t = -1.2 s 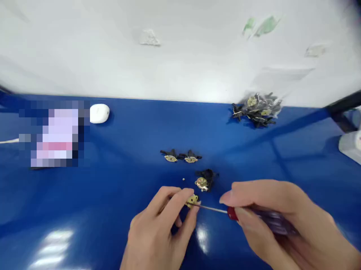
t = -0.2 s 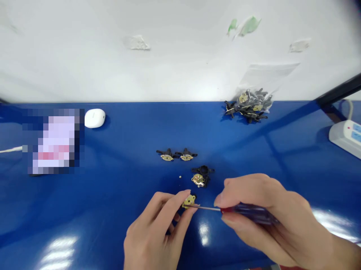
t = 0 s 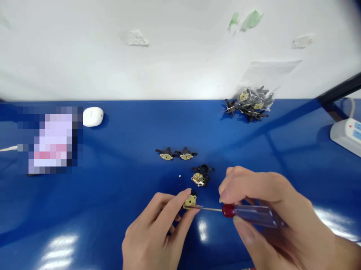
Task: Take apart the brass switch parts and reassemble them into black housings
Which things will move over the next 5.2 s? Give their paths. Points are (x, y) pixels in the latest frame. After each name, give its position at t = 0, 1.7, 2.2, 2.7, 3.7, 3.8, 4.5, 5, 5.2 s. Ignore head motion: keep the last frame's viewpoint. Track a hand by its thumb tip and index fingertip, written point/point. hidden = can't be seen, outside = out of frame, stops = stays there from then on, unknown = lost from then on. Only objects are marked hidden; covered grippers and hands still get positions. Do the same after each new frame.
red and clear handled screwdriver: (232, 211) (233, 214) (246, 153) (216, 163) stops
right hand: (236, 210)/(224, 203) (229, 201)/(223, 194) (246, 152)/(241, 145) (223, 162)/(218, 152) (196, 206)/(192, 210) (199, 207)/(191, 211) (207, 194)/(200, 198) (207, 191)/(201, 199) (207, 192)/(190, 184)

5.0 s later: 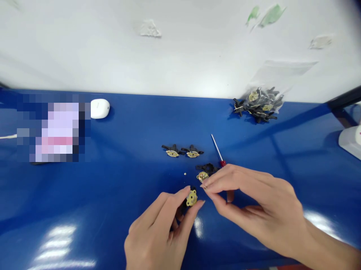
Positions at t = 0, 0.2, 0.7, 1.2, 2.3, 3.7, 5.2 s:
tiny metal screw and nut: (203, 187) (205, 186) (200, 181) hidden (186, 174) stops
right hand: (215, 189)/(209, 197) (215, 190)/(199, 181) (210, 180)/(201, 182) (196, 173)/(186, 173) (202, 173)/(178, 168) (198, 171)/(194, 176) (197, 172)/(196, 177)

